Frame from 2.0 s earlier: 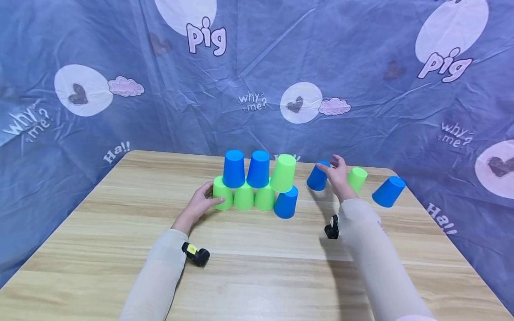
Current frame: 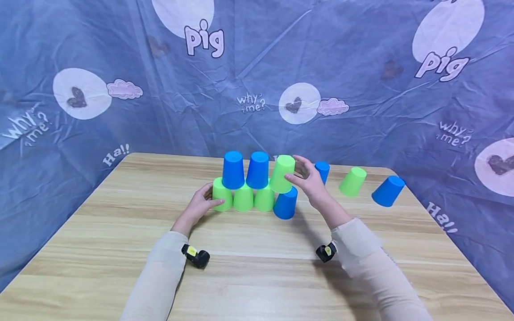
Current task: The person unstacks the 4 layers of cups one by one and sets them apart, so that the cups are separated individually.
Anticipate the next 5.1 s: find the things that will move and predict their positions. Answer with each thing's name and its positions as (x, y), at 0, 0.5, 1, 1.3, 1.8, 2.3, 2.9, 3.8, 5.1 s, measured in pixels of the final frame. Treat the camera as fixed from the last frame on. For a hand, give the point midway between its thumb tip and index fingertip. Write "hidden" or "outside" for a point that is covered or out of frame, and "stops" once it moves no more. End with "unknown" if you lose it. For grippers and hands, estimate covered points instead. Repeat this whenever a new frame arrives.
green plastic cup: (283, 173) (283, 173) (284, 172) (291, 172) (316, 176) (340, 186) (364, 194) (400, 207) (428, 215)
right hand: (296, 165) (290, 169) (292, 168) (300, 167) (327, 172) (352, 181) (376, 192) (414, 203) (447, 214)

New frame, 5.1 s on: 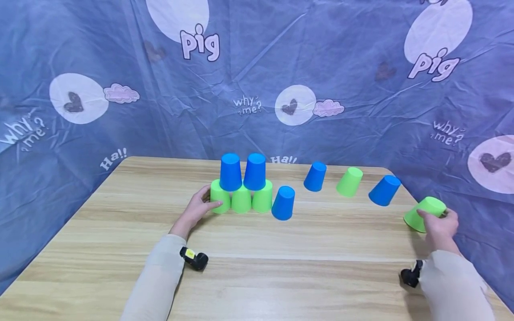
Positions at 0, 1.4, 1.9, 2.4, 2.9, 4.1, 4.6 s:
right hand: (442, 211) (452, 203) (461, 190) (455, 172) (423, 157) (347, 155) (324, 156)

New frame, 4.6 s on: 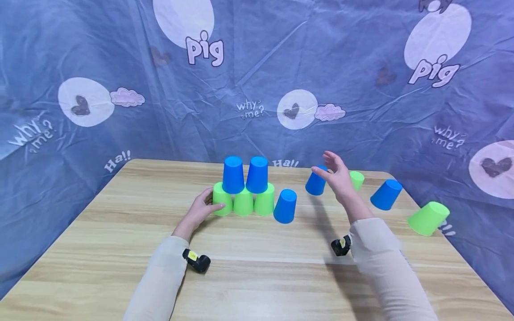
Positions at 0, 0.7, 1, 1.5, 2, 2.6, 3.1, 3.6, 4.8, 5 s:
blue plastic cup: (258, 175) (258, 175) (258, 175) (258, 175) (257, 174) (257, 174) (260, 170) (278, 162) (323, 171) (328, 175)
right hand: (325, 159) (296, 162) (284, 163) (269, 167) (265, 170) (263, 169) (268, 165) (287, 157) (334, 168) (339, 171)

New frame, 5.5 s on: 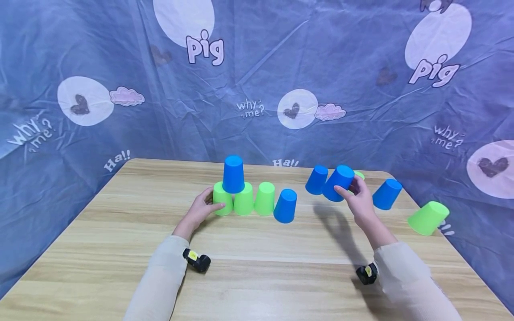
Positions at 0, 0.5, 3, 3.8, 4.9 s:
blue plastic cup: (338, 183) (350, 191) hidden (392, 215) (393, 215)
right hand: (350, 179) (363, 188) unknown

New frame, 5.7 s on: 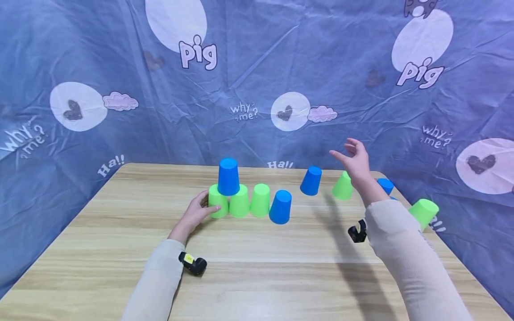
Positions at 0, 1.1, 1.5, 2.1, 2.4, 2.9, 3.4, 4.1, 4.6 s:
blue plastic cup: (228, 177) (228, 177) (228, 177) (228, 177) (228, 177) (228, 177) (228, 176) (241, 167) (263, 159)
right hand: (348, 144) (282, 147) (266, 153) (242, 165) (235, 168) (232, 169) (232, 169) (248, 160) (270, 151)

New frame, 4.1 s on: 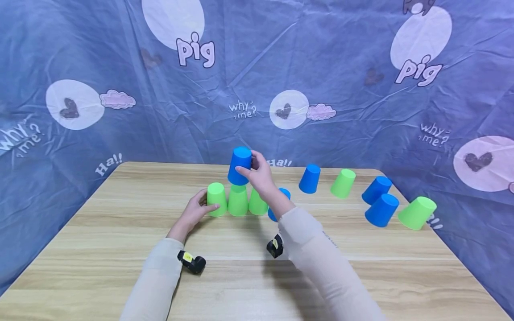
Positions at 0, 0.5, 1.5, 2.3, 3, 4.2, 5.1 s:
blue plastic cup: (239, 166) (261, 158) (302, 160) (322, 170) (332, 182) (338, 196) (336, 197)
right hand: (246, 158) (269, 150) (312, 153) (333, 163) (345, 175) (351, 190) (350, 191)

